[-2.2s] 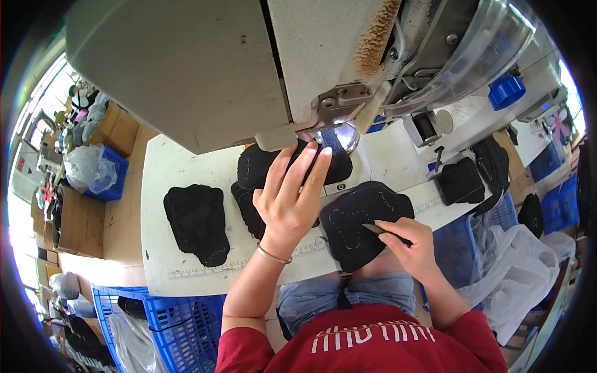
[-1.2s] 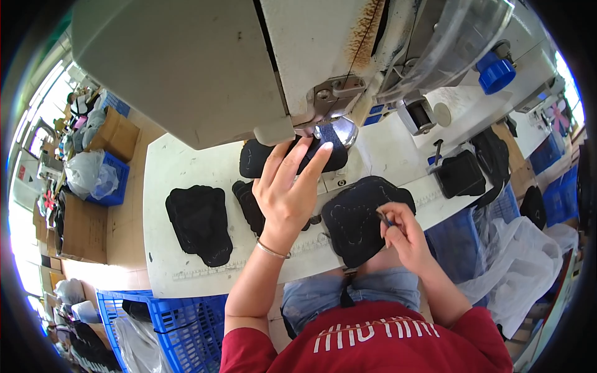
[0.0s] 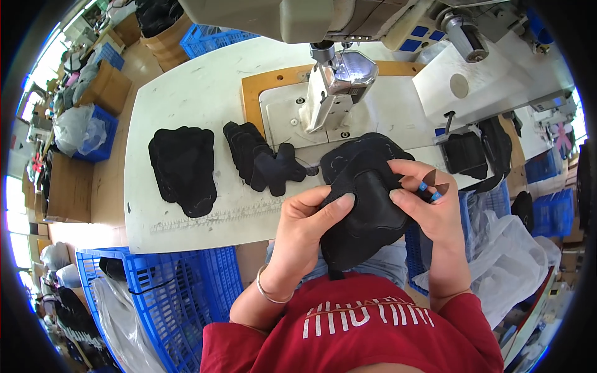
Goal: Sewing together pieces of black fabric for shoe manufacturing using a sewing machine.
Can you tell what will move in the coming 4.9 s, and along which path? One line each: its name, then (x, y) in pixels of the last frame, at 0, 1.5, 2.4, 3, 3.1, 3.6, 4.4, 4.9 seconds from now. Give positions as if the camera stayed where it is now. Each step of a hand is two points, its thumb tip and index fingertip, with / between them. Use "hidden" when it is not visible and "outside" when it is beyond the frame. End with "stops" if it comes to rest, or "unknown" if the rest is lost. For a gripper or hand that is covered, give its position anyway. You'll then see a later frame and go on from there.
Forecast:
black fabric shoe panel with sewn-on patch: (366, 211) (358, 213) (360, 222) (361, 223) (362, 224) (364, 224) (362, 224) (367, 220)
blue-handled thread snips: (430, 189) (395, 190) (397, 195) (399, 193) (396, 192) (400, 191) (400, 195) (415, 200)
left hand: (344, 200)/(355, 193) (350, 204)/(358, 193) (347, 203)/(362, 191) (353, 205)/(364, 195) (353, 206)/(364, 195) (358, 205)/(367, 196) (356, 205)/(365, 197) (357, 206)/(364, 202)
right hand: (391, 196)/(386, 163) (377, 203)/(383, 170) (384, 203)/(387, 176) (381, 207)/(387, 175) (383, 202)/(386, 177) (383, 203)/(392, 172) (383, 213)/(391, 182) (396, 217)/(409, 185)

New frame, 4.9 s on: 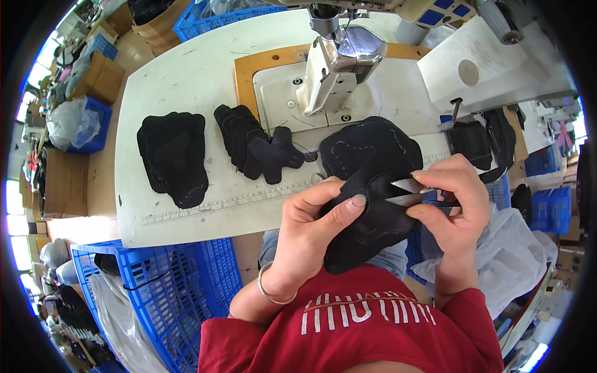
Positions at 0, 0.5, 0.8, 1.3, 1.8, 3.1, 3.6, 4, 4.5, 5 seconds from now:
black fabric shoe panel with sewn-on patch: (371, 213) (365, 220) (374, 209) (345, 214) (346, 206) (342, 207) (350, 209) (381, 236) (393, 240) (386, 220)
blue-handled thread snips: (424, 193) (410, 194) (439, 190) (435, 206) (414, 217) (400, 232) (412, 223) (418, 191) (431, 206) (453, 188)
left hand: (361, 198)/(368, 193) (364, 206)/(368, 195) (366, 206)/(368, 197) (351, 242)/(367, 245) (352, 232)/(363, 232) (349, 236)/(360, 236) (361, 230)/(369, 222) (382, 226)/(381, 216) (380, 216)/(379, 207) (371, 203)/(374, 190)
right hand: (403, 211)/(419, 177) (392, 202)/(408, 177) (411, 201)/(432, 172) (410, 246)/(397, 214) (384, 228)/(382, 210) (391, 248)/(379, 216) (384, 239)/(389, 224) (397, 207)/(401, 209) (393, 210)/(388, 201) (421, 185)/(424, 163)

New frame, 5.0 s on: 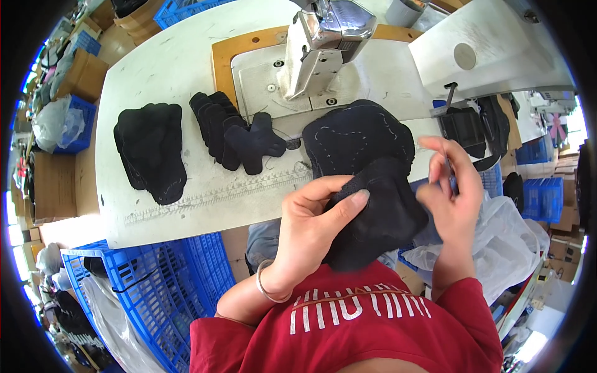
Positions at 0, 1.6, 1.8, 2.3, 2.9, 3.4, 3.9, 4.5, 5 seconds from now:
black fabric shoe panel with sewn-on patch: (377, 213) (378, 203) (373, 199) (351, 207) (150, 146) stops
blue-handled thread snips: (451, 179) (444, 185) (445, 194) (434, 183) (430, 122) hidden hidden (458, 128) (458, 128)
black fabric shoe panel with dashed markings: (358, 140) (358, 140) (358, 140) (358, 140) (358, 140) (361, 151) (378, 134) (371, 119) (373, 124)
cross-shaped black fabric patch: (256, 142) (256, 142) (256, 142) (256, 142) (256, 142) (236, 138) (295, 177) (339, 152) (341, 149)
left hand: (360, 194)/(364, 180) (343, 180)/(358, 171) (340, 181)/(352, 168) (308, 187)/(311, 181) (244, 166)/(218, 134) (238, 154)/(218, 122) (294, 175)/(293, 183) (320, 149)/(322, 143) (319, 141)/(316, 147)
right hand: (415, 175)/(418, 151) (427, 198)/(424, 171) (416, 193)/(423, 198) (413, 182)/(416, 173) (413, 141)/(416, 122) (399, 123)/(409, 92) (433, 122)/(430, 118) (378, 134)/(363, 136) (378, 136)/(364, 139)

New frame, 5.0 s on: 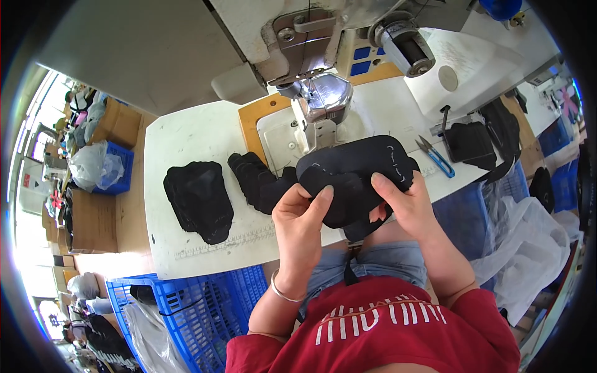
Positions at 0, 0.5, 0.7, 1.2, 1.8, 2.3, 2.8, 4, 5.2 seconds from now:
black fabric shoe panel with dashed markings: (356, 173) (349, 175) (347, 173) (339, 163) (316, 141) (303, 130) (308, 115) (309, 115) (304, 116)
cross-shaped black fabric patch: (341, 193) (332, 192) (330, 191) (320, 186) (303, 154) (292, 138) (292, 126) stops
left hand: (328, 188)/(327, 192) (325, 189)/(322, 193) (325, 191)/(321, 193) (330, 176)/(328, 160) (318, 149)/(316, 135) (304, 125)/(308, 120) (288, 108)/(299, 102) (287, 109)/(295, 104) (293, 109)/(293, 100)
right hand: (372, 177)/(364, 180) (359, 187)/(356, 178) (358, 185)/(354, 175) (352, 177)/(349, 170) (360, 139)/(355, 115) (347, 129)/(334, 116) (340, 106)/(329, 96) (339, 104)/(330, 97) (324, 135)/(333, 143)

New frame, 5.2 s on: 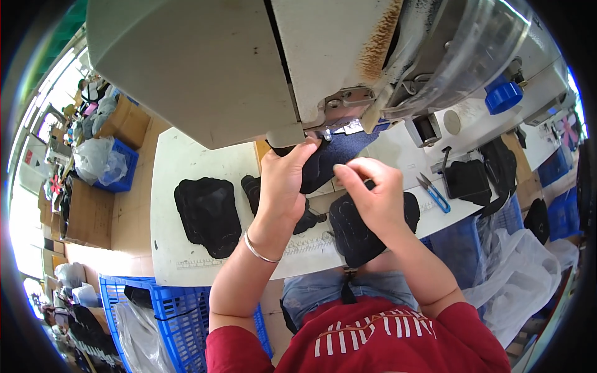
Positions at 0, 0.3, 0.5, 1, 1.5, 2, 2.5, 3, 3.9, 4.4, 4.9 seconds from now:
black fabric shoe panel with dashed markings: (325, 155) (320, 155) (318, 155) (316, 157) (319, 162) (321, 163) (323, 163) (324, 161) (324, 155) (320, 148) (314, 147)
cross-shaped black fabric patch: (308, 162) (311, 160) (310, 159) (310, 158) (317, 164) (324, 163) (325, 164) (326, 160) (326, 158) (322, 151) (319, 147)
left hand: (311, 142)/(312, 134) (305, 141)/(307, 136) (307, 141)/(308, 135) (314, 141)/(308, 133) (318, 145)/(309, 137) (308, 151)/(309, 148) (322, 166)/(326, 166) (324, 163)/(327, 162) (322, 150)/(324, 165) (312, 143)/(313, 140) (309, 136)/(308, 145)
right hand: (338, 171)/(344, 178) (330, 160)/(338, 181) (334, 158)/(342, 180) (341, 159)/(343, 175) (355, 153)/(355, 171) (352, 169)/(355, 184) (357, 168)/(357, 180) (358, 161)/(360, 174) (336, 157)/(338, 173) (328, 167)/(326, 176) (346, 222)/(340, 224)

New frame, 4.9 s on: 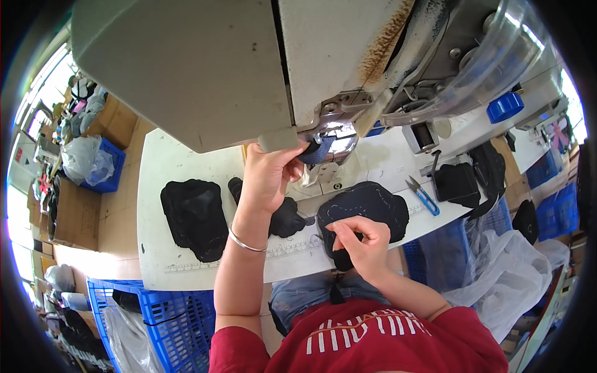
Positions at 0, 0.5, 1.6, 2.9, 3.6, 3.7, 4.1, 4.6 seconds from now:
black fabric shoe panel with dashed markings: (304, 149) (288, 152) (291, 159) (292, 169) (298, 176) (301, 176) stops
cross-shaped black fabric patch: (309, 149) (294, 152) (294, 158) (296, 166) (305, 169) (307, 169) stops
left hand: (299, 139)/(298, 148) (305, 149)/(307, 143) (281, 159)/(285, 160) (299, 173)/(300, 167) (320, 176)/(314, 165) (321, 177)/(315, 165) (323, 174)/(320, 165) (319, 183)/(321, 173)
right hand: (335, 225)/(330, 228) (343, 221)/(340, 218) (324, 183)/(327, 152) (332, 176)/(332, 148) (340, 163)/(340, 144) (341, 162)/(339, 145) (368, 156)/(363, 150) (342, 181)/(341, 193)

